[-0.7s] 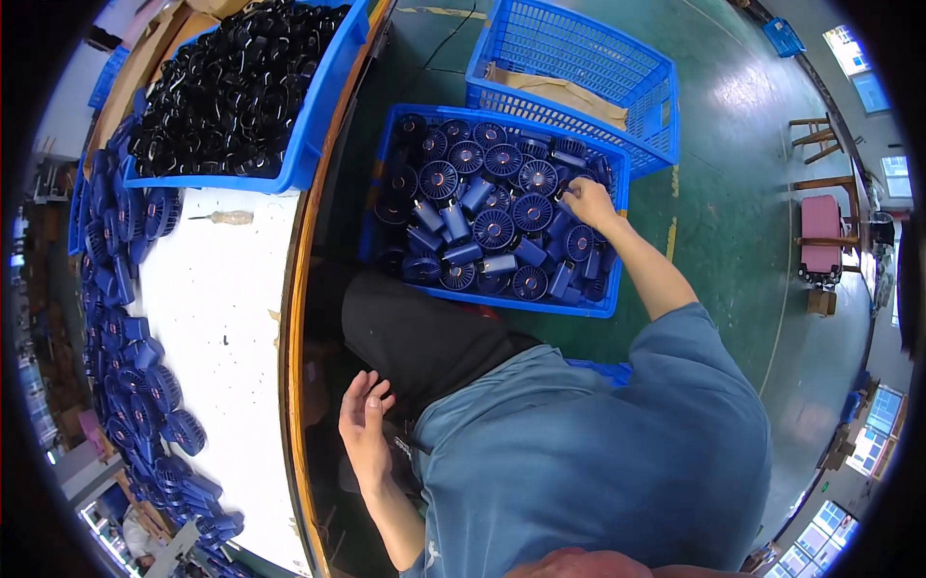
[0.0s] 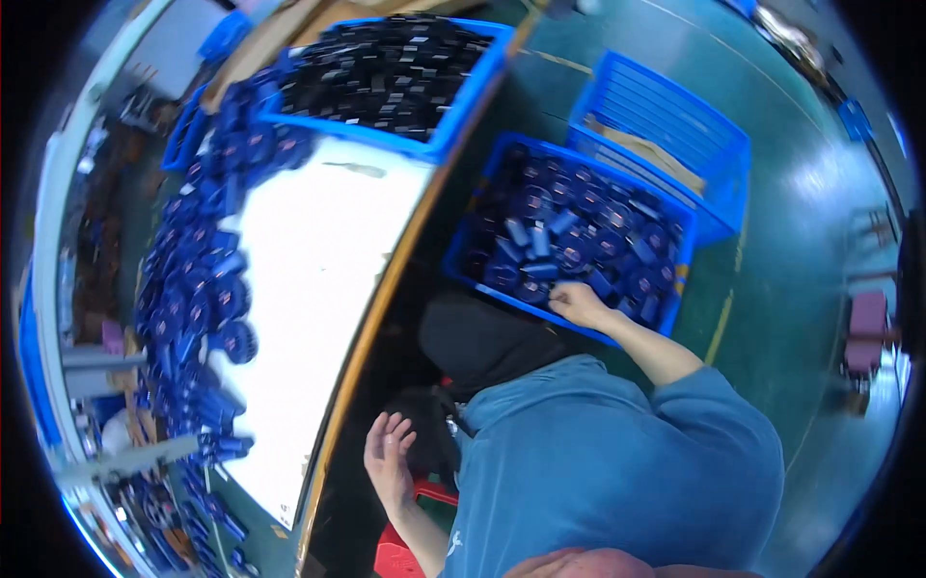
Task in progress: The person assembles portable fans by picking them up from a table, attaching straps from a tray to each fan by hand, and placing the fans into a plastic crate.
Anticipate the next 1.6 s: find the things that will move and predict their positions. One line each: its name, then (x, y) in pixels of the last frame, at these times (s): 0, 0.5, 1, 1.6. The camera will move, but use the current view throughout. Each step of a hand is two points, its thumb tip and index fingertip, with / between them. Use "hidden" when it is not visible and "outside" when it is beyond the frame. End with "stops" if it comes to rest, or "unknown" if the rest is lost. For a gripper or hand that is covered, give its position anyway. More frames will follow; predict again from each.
left hand: (391, 434)/(385, 415) (312, 397)/(306, 368) (194, 426)/(194, 398) (69, 320)/(56, 293)
right hand: (552, 304)/(555, 300) (422, 292)/(419, 280) unknown

